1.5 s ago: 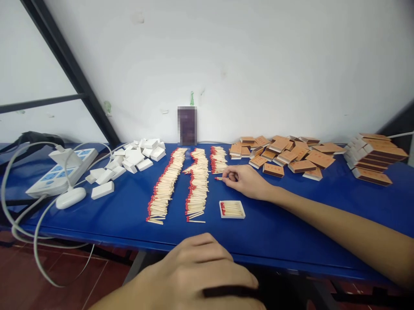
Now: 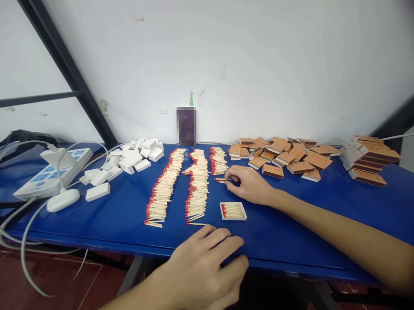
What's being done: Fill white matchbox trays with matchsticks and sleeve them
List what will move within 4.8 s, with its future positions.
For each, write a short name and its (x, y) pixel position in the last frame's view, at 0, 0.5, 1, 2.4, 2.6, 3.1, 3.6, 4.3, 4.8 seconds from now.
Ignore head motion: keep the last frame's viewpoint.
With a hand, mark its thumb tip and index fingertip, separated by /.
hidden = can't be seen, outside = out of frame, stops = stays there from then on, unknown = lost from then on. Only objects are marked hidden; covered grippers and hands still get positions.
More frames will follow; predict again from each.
right hand: (229, 182)/(229, 184) (229, 182)/(227, 182) (227, 181)/(223, 179) (229, 178)/(224, 179) (228, 180)/(225, 181) (225, 183)/(226, 184) (226, 186)/(226, 186) (228, 178)/(221, 175) (227, 179)/(219, 175)

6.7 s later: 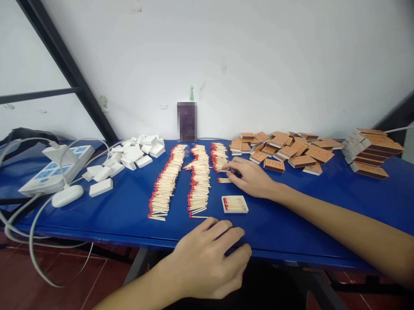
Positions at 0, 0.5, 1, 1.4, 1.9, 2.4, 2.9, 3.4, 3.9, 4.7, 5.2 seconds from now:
right hand: (229, 172)/(222, 171) (229, 172)/(222, 168) (228, 172)/(222, 172) (229, 173)/(221, 172) (227, 175)/(218, 173) (228, 174)/(220, 175) (227, 175)/(221, 177) (227, 174)/(217, 171) (227, 174)/(219, 171) (226, 176)/(222, 181) (228, 175)/(223, 177)

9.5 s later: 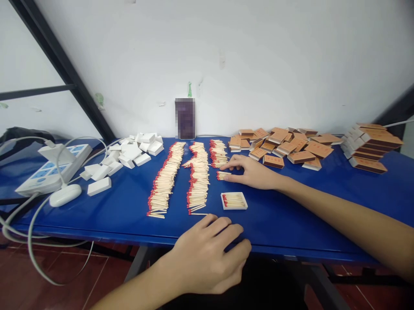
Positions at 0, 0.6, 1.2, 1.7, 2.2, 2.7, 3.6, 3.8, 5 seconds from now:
right hand: (222, 176)/(219, 170) (222, 180)/(220, 176) (222, 180)/(220, 179) (222, 180)/(220, 184) (222, 178)/(219, 181) (224, 177)/(222, 181) (229, 174)/(226, 178) (229, 173)/(225, 178) (230, 176)/(226, 182)

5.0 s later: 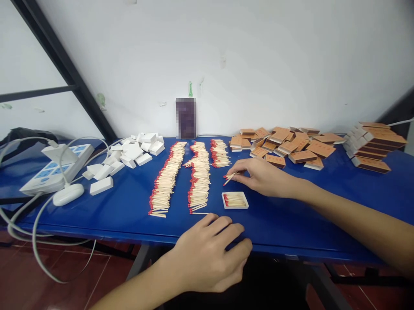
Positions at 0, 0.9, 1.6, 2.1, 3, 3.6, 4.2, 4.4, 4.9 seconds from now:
small bunch of red-tipped matchsticks: (230, 177) (233, 197) (232, 198) (234, 196) (236, 201) hidden hidden hidden hidden
left hand: (244, 257)/(247, 245) (240, 248)/(244, 234) (246, 260)/(249, 234) (243, 254)/(248, 232) (245, 257)/(246, 241) (243, 254)/(247, 237) stops
right hand: (231, 175)/(227, 181) (233, 198)/(231, 207) (233, 199)/(230, 203) (233, 197)/(237, 201) (237, 204)/(234, 197) (232, 186)/(236, 187) (228, 178)/(234, 180) (230, 179)/(233, 181) (230, 183)/(235, 186)

